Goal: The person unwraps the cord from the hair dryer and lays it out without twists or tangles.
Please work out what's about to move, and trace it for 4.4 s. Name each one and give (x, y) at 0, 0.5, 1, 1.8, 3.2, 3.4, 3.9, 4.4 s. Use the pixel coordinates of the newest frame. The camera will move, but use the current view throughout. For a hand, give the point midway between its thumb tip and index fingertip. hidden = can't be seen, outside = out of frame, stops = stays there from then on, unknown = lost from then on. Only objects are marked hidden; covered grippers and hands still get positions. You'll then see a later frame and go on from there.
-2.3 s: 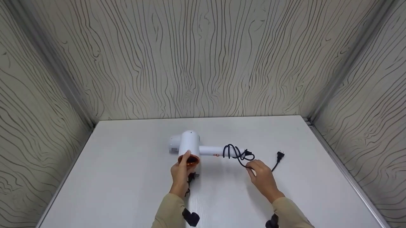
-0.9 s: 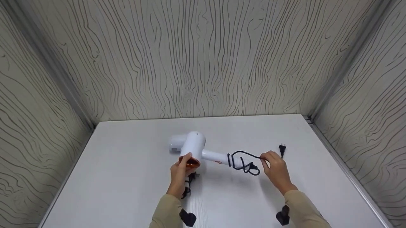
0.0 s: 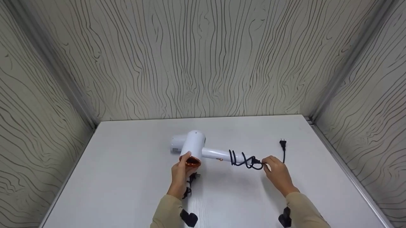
right hand: (268, 170) (266, 176) (264, 182) (264, 186) (262, 181) (260, 179) (255, 175) (250, 175)

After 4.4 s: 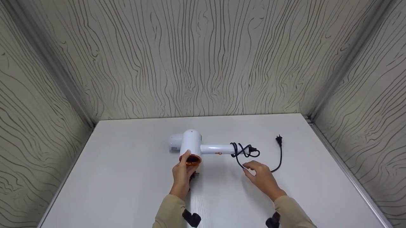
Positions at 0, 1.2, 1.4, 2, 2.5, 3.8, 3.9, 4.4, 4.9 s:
black hair dryer power cord: (242, 166) (243, 165) (243, 165) (245, 160) (248, 159) (250, 164) (250, 164) (247, 168) (246, 168)
right hand: (248, 174) (249, 175) (250, 174) (255, 170) (258, 167) (262, 172) (263, 174) (260, 180) (260, 185)

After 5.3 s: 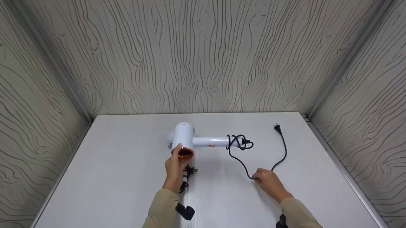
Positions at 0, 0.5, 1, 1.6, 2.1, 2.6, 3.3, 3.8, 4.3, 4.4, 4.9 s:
right hand: (258, 184) (259, 186) (265, 190) (267, 189) (267, 186) (263, 184) (256, 175) (251, 170) (247, 169) stops

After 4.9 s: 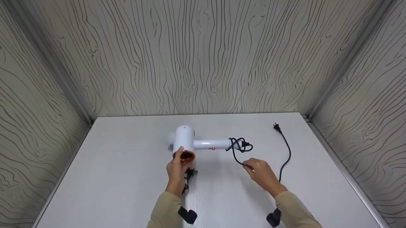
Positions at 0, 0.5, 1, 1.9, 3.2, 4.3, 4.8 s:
black hair dryer power cord: (245, 165) (246, 164) (249, 161) (253, 155) (255, 160) (255, 180) (257, 184)
right hand: (247, 171) (250, 171) (253, 168) (261, 163) (264, 167) (261, 186) (263, 190)

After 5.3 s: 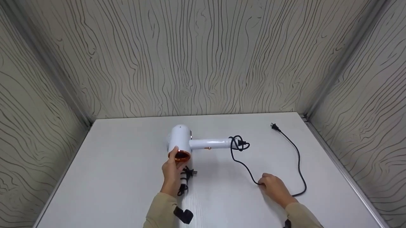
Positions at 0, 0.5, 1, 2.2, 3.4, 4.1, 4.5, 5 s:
white hair dryer with orange rim: (189, 143) (190, 143) (191, 144) (193, 146) (193, 147) (194, 149) stops
black hair dryer power cord: (258, 184) (259, 183) (252, 181) (243, 168) (250, 164) (257, 156) (259, 153) (263, 153)
left hand: (182, 154) (182, 155) (184, 156) (186, 157) (187, 158) (188, 160) stops
right hand: (263, 190) (262, 190) (256, 183) (243, 173) (252, 169) (259, 163) (262, 161) (268, 161)

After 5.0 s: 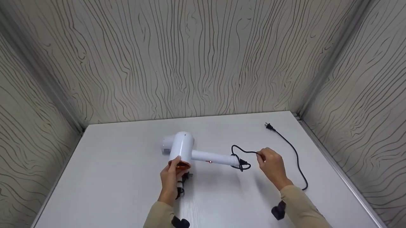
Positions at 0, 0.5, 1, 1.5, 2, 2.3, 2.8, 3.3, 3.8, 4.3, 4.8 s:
black hair dryer power cord: (258, 153) (259, 155) (258, 159) (257, 166) (303, 200) (302, 199) (297, 193) (293, 184) stops
right hand: (263, 161) (263, 162) (263, 165) (261, 173) (259, 181) (259, 186) (261, 184) (258, 182) (258, 181) (254, 178) (247, 175)

